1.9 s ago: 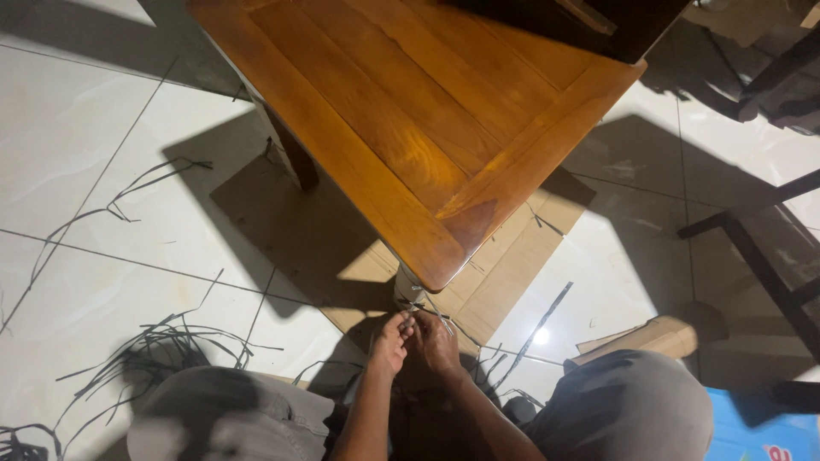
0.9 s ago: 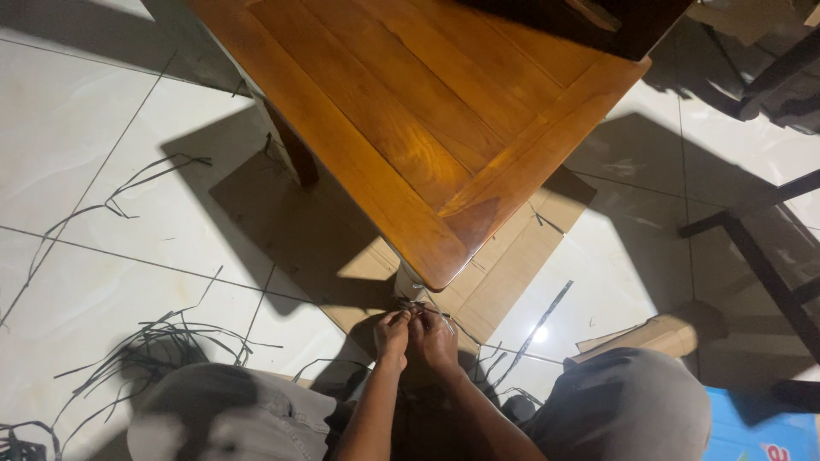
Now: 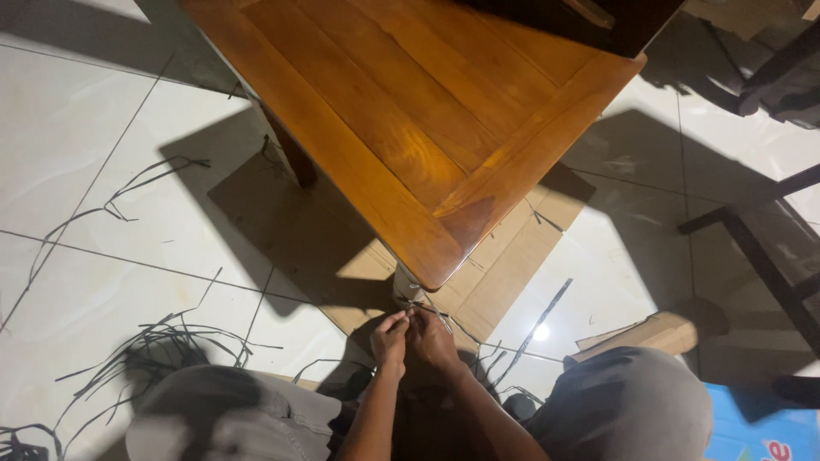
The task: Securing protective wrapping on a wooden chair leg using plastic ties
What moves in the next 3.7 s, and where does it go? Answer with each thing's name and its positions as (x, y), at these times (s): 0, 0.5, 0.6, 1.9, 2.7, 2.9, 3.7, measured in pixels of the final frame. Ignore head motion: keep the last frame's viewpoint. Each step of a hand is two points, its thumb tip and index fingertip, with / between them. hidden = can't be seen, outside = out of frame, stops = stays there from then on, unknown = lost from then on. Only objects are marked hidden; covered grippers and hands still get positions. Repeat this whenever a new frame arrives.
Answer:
left hand: (407, 316)/(405, 311) (402, 315)/(405, 312) (399, 314)/(404, 312) (405, 311)/(405, 308) (409, 316)/(415, 318) (410, 316)/(414, 315) (444, 341)/(445, 347)
right hand: (412, 329)/(409, 317) (411, 319)/(415, 319) (416, 319)/(421, 322) (413, 331)/(417, 336) (413, 335)/(417, 337) (412, 341)/(417, 340) (459, 357)/(467, 357)

